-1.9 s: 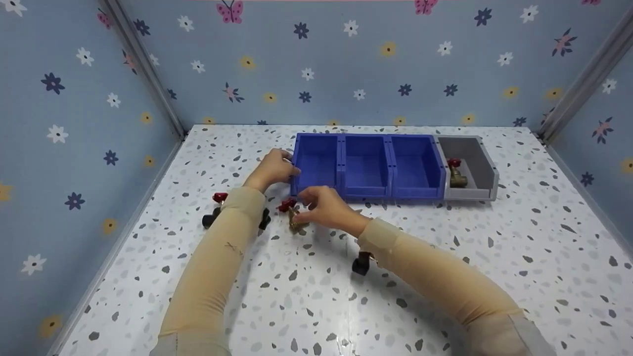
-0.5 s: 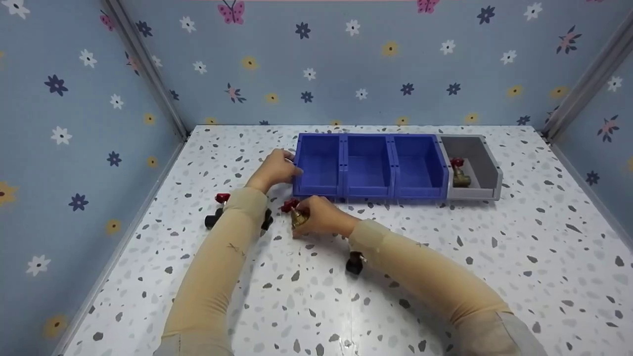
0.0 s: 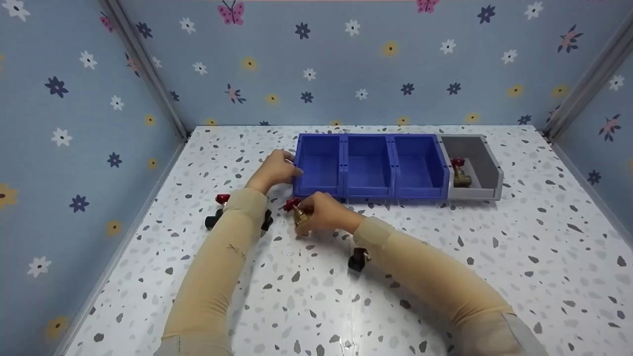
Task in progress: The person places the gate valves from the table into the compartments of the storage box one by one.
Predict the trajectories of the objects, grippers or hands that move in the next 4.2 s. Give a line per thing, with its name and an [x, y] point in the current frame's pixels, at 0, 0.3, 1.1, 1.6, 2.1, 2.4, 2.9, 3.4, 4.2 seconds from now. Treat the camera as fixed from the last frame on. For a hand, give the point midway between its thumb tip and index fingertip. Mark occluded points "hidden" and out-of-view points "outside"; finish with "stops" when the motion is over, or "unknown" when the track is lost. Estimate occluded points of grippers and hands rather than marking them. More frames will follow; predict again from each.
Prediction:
brass gate valve with red handwheel: [298, 214] [299, 214] [304, 208] [304, 206] [309, 201] [312, 199] [318, 195] [326, 191] [339, 183]
right hand: [292, 223] [293, 223] [296, 218] [297, 217] [300, 210] [303, 209] [309, 204] [315, 200] [329, 194]

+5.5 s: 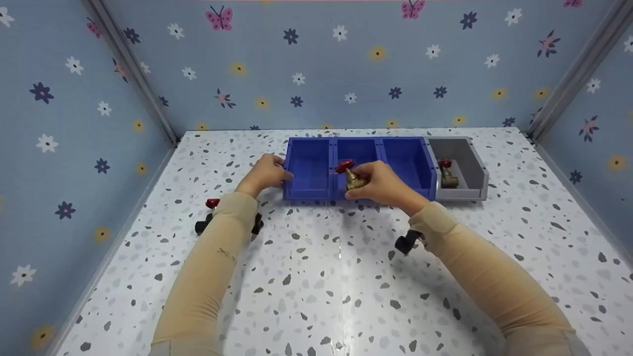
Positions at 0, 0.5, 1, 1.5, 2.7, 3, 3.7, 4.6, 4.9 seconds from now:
brass gate valve with red handwheel: [351, 177] [361, 173] [373, 170] [386, 166] [406, 160] [406, 159] [403, 157] [396, 167] [395, 170]
right hand: [340, 184] [350, 180] [362, 174] [374, 172] [394, 163] [394, 161] [393, 158] [388, 164] [387, 166]

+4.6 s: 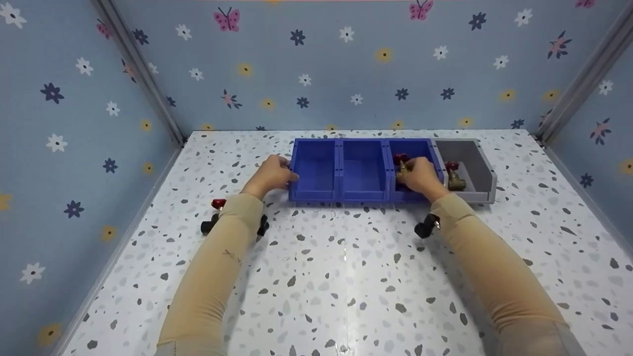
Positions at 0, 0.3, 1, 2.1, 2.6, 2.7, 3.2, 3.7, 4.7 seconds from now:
right hand: [394, 166] [393, 168] [395, 172] [404, 160] [423, 147] [426, 144] [447, 139] [463, 141] [475, 153]

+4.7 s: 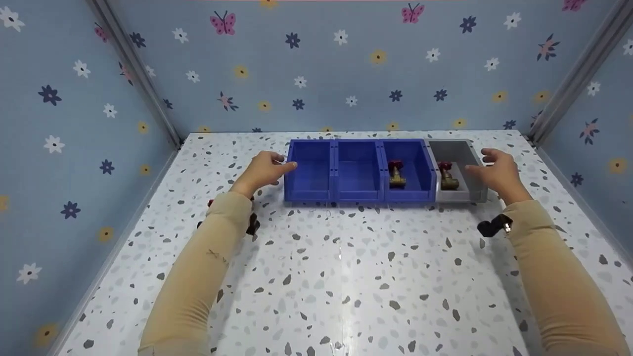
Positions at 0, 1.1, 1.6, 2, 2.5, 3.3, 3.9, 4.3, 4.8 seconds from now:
left hand: [282, 157] [259, 155] [245, 160] [237, 168] [229, 181] [211, 203] [212, 217] [216, 219] [216, 223]
right hand: [467, 153] [467, 164] stops

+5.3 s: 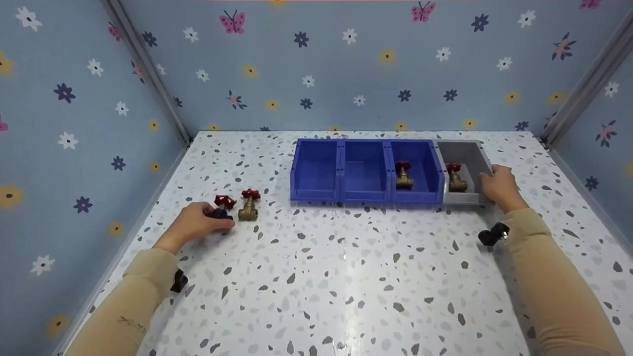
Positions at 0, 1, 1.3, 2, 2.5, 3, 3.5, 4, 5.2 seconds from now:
black gate valve with red handwheel: [222, 211] [219, 194] [219, 187] [230, 175] [238, 169] [248, 166] [258, 163] [268, 161] [295, 156]
left hand: [221, 215] [220, 197] [222, 191] [231, 178] [239, 173] [251, 169] [260, 166] [270, 163] [298, 160]

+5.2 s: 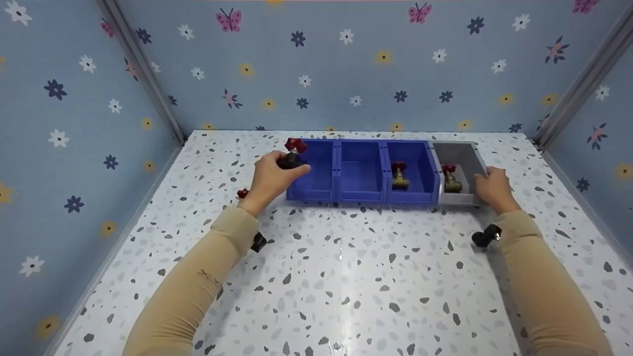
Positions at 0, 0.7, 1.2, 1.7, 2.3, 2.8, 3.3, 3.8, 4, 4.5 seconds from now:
black gate valve with red handwheel: [292, 156] [307, 155] [317, 155] [326, 154] [335, 153] [348, 155] [357, 157] [364, 161] [365, 163] [365, 167]
left hand: [294, 160] [309, 158] [318, 157] [329, 155] [337, 155] [348, 156] [358, 159] [363, 161] stops

